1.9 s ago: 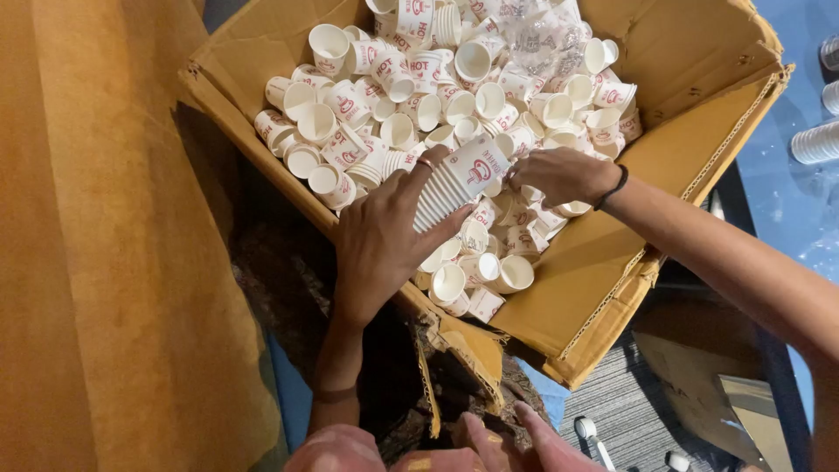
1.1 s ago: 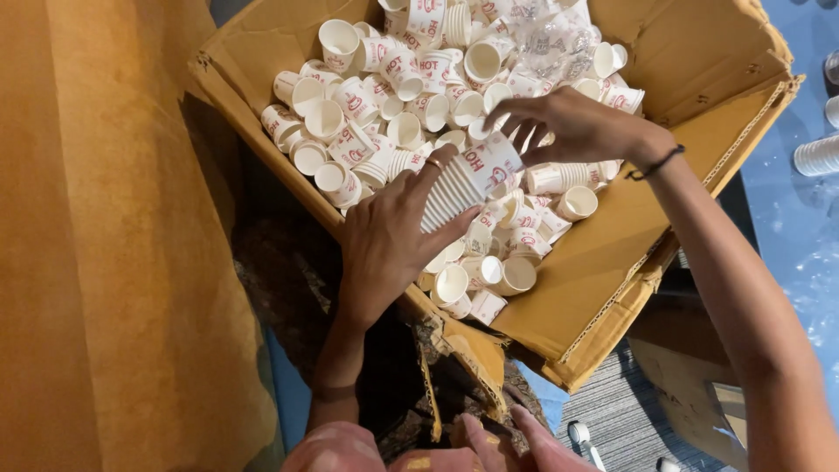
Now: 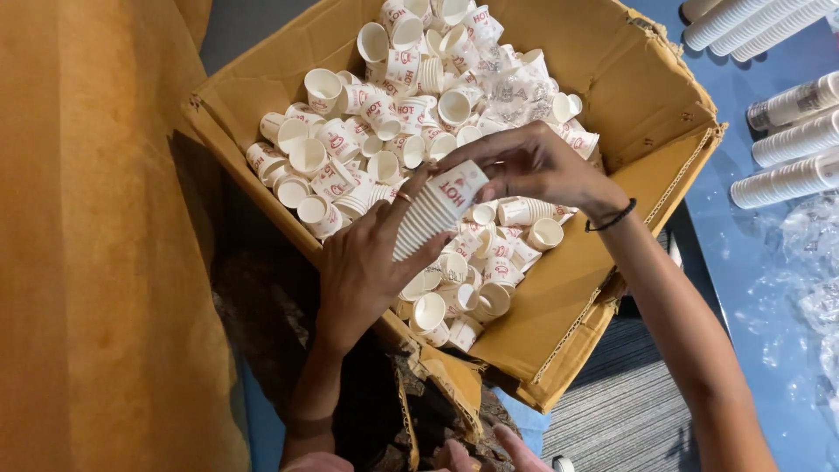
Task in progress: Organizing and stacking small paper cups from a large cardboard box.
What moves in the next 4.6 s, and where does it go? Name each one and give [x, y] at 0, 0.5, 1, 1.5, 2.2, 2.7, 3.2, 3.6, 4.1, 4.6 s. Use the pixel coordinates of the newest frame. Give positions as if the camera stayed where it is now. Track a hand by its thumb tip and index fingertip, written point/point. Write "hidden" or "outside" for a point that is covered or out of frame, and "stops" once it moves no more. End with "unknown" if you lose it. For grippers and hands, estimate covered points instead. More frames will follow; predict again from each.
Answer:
tall stack of white paper cups: [433, 212] [435, 201] [435, 202] [422, 215] [438, 215] [437, 203] [487, 214] [503, 265] [504, 273] [511, 269]
white paper cup with red print: [460, 185] [456, 172] [459, 179] [443, 196] [468, 213] [470, 206] hidden hidden hidden hidden
left hand: [446, 235]/[419, 162] [443, 222]/[419, 160] [448, 227]/[419, 166] [428, 243]/[380, 216] [423, 251]/[392, 192] [422, 232]/[400, 170] [467, 232]/[448, 150] [463, 266]/[465, 217] [461, 266]/[460, 216] [479, 274]/[478, 211]
right hand: [485, 192]/[455, 160] [472, 205]/[459, 162] [477, 186]/[449, 157] [464, 211]/[440, 175] [469, 238]/[444, 186] [468, 235]/[446, 170] [489, 259]/[459, 163] [506, 302]/[483, 231] [504, 304]/[482, 237] [509, 303]/[497, 240]

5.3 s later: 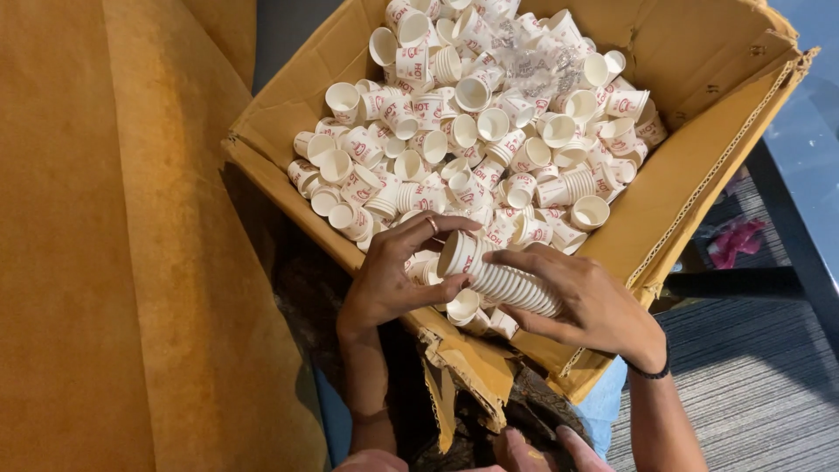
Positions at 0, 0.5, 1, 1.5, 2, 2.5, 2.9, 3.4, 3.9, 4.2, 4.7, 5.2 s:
tall stack of white paper cups: [503, 278] [503, 282] [497, 289] [495, 289] [492, 286] [488, 288] [491, 291] [491, 292] [488, 291] [489, 292] [483, 275] [487, 279]
left hand: [471, 283]/[472, 226] [460, 280]/[473, 239] [479, 308]/[483, 247] [475, 312]/[478, 250] [481, 312]/[487, 250] [482, 325]/[479, 250] [485, 317]/[485, 255] [492, 320]/[485, 263] [486, 319]/[493, 270] [497, 315]/[487, 266] [470, 294]/[462, 246] [480, 298]/[474, 243]
right hand: [512, 316]/[496, 256] [512, 321]/[493, 260] [510, 324]/[495, 265] [511, 322]/[500, 266] [505, 322]/[497, 255] [504, 323]/[503, 255] [506, 325]/[510, 263] [502, 323]/[512, 260] [497, 322]/[517, 256] [496, 321]/[514, 255] [508, 318]/[534, 253] [509, 311]/[516, 254]

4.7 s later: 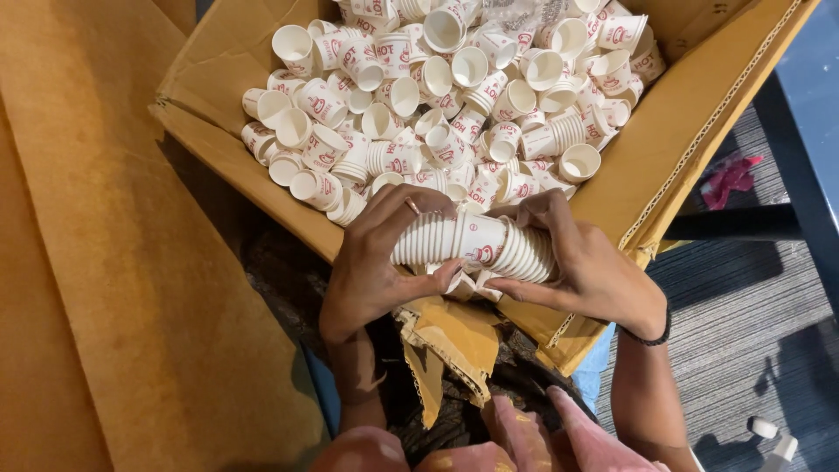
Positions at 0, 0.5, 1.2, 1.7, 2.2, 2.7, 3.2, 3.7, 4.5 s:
tall stack of white paper cups: [472, 244] [476, 248] [476, 254] [473, 254] [473, 258] [471, 259] [469, 239] [420, 167] [695, 131]
left hand: [458, 266]/[448, 213] [469, 269]/[461, 210] [486, 278]/[469, 218] [489, 278]/[461, 223] [496, 291]/[457, 233] [488, 301]/[466, 230] [485, 277]/[474, 207] [409, 151]/[439, 144] [447, 129]/[446, 131]
right hand: [500, 288]/[528, 215] [502, 282]/[508, 218] [498, 285]/[503, 235] [494, 286]/[503, 228] [494, 294]/[496, 235] [497, 297]/[488, 241] [497, 280]/[488, 229] [460, 271]/[496, 141] [730, 203]/[728, 91]

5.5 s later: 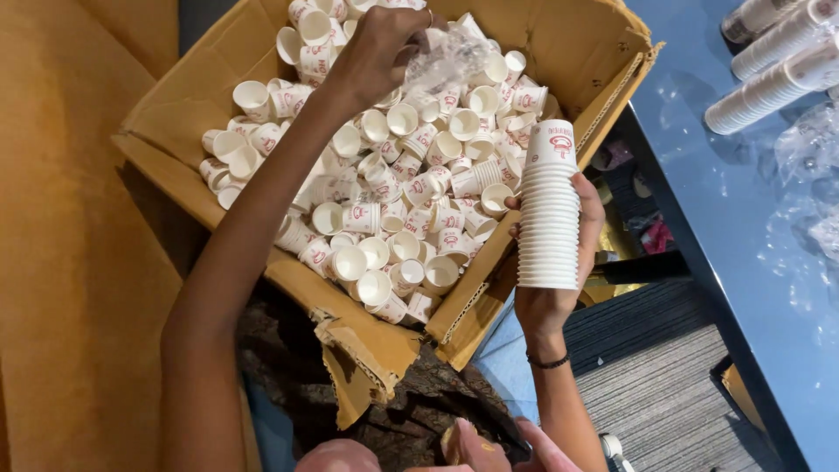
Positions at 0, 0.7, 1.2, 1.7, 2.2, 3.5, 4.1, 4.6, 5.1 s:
tall stack of white paper cups: [549, 207] [503, 213] [482, 224] [448, 262] [502, 278] [420, 335] [466, 368] [457, 336] [441, 344]
clear printed plastic sleeve: [448, 63] [400, 216] [378, 214] [280, 177] [350, 194] [389, 148] [341, 188] [356, 179] [391, 172]
left hand: [408, 49]/[437, 28] [397, 190]/[402, 183] [354, 166]/[356, 162] [231, 125]/[216, 129] [313, 179]/[316, 186] [363, 229]/[363, 201] [394, 234]/[336, 217] [388, 261]/[373, 253] [382, 271]/[387, 245]
right hand: [557, 251]/[578, 179] [571, 269]/[519, 175] [546, 266]/[496, 190] [495, 287]/[445, 223] [556, 311]/[510, 234] [412, 378]/[429, 302] [461, 364]/[470, 318] [443, 341]/[450, 280] [439, 353]/[444, 271]

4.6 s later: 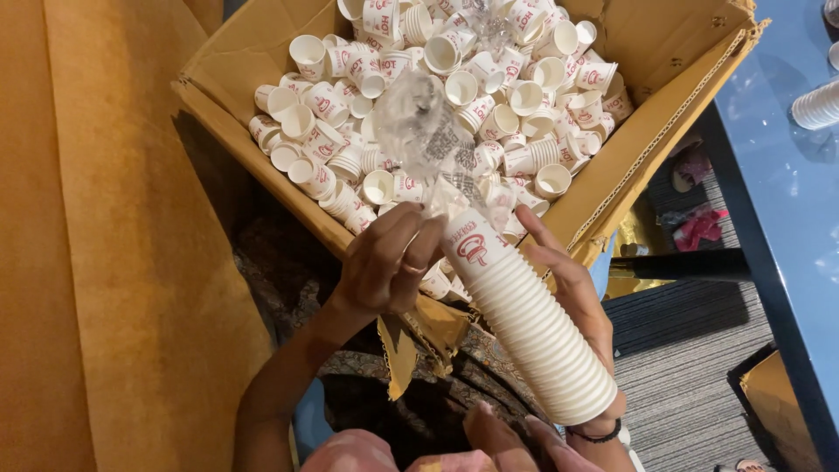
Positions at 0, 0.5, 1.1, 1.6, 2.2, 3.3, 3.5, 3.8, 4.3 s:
tall stack of white paper cups: [527, 316] [516, 322] [513, 298] [504, 281] [489, 298] [499, 304] [481, 303] [500, 279] [528, 270]
clear printed plastic sleeve: [433, 142] [478, 136] [509, 147] [501, 167] [474, 221] [455, 174] [437, 169] [488, 144] [513, 146]
left hand: [449, 232]/[440, 222] [448, 241]/[463, 215] [430, 226]/[454, 200] [455, 263]/[471, 246] [393, 217]/[379, 157] [364, 116]/[377, 90] [423, 232]/[425, 189] [488, 270]/[451, 219] [484, 274]/[484, 253]
right hand: [511, 320]/[524, 258] [513, 331]/[523, 248] [485, 339]/[520, 240] [486, 312]/[532, 251] [498, 319]/[529, 282] [507, 333]/[536, 293] [494, 332]/[516, 296] [500, 304]/[532, 278] [507, 314]/[558, 276]

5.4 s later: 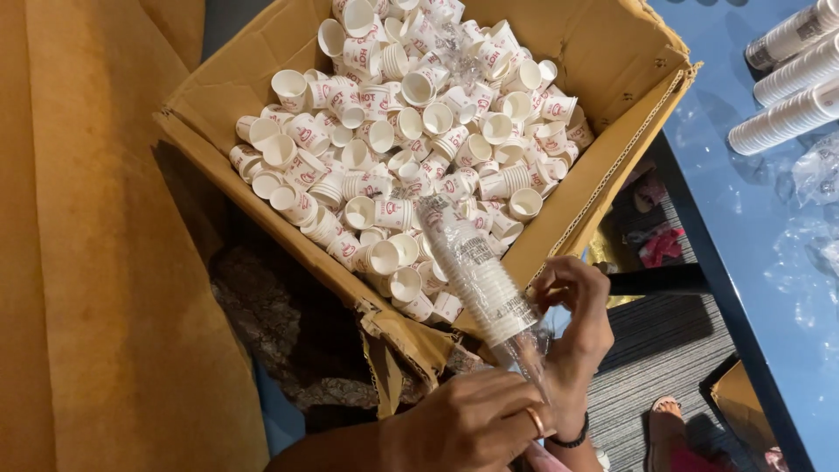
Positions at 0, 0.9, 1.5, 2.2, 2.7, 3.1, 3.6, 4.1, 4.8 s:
tall stack of white paper cups: [480, 273] [454, 260] [492, 281] [828, 165] [740, 173] hidden hidden hidden hidden
clear printed plastic sleeve: [482, 278] [454, 265] [492, 281] [828, 165] [740, 173] hidden hidden hidden hidden
short stack of white paper cups: [361, 212] [361, 212] [361, 212] [361, 212] [361, 212] [361, 212] [381, 221] [354, 221] [369, 240]
few nested white paper cups: [395, 212] [395, 212] [395, 212] [395, 212] [395, 212] [395, 212] [390, 200] [386, 188] [392, 202]
left hand: [551, 454]/[547, 419] [446, 313]/[467, 289] [453, 355]/[478, 321] [458, 344]/[460, 321] [454, 348]/[440, 354] [452, 337]/[449, 328] [393, 220]/[356, 170] [371, 211]/[337, 185] [401, 231]/[364, 179]
right hand: [502, 296]/[552, 270] [472, 359]/[478, 329] [505, 385]/[519, 269] [761, 193]/outside [445, 226]/[427, 180] [380, 275]/[355, 244] [397, 232]/[383, 173] [392, 201]/[392, 175] [385, 144]/[345, 159]

